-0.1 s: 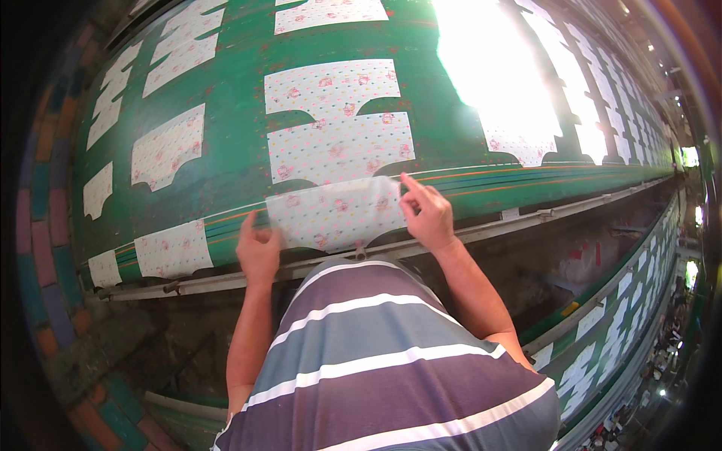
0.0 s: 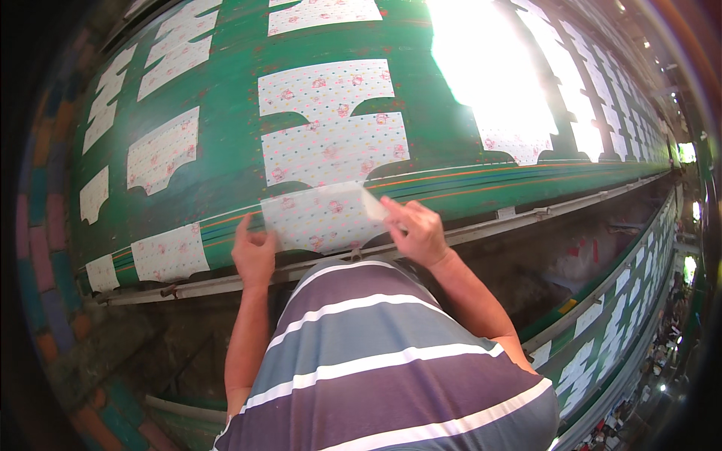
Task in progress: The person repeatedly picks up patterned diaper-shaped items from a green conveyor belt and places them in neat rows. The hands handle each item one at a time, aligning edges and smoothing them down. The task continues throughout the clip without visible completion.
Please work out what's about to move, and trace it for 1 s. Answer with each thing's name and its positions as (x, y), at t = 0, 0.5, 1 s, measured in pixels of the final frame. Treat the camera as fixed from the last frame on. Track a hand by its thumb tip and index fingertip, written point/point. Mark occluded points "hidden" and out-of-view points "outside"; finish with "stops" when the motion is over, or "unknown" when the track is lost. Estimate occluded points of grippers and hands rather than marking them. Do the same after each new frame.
right hand: (390, 223)/(383, 200) (397, 195)/(401, 169) (400, 190)/(404, 163)

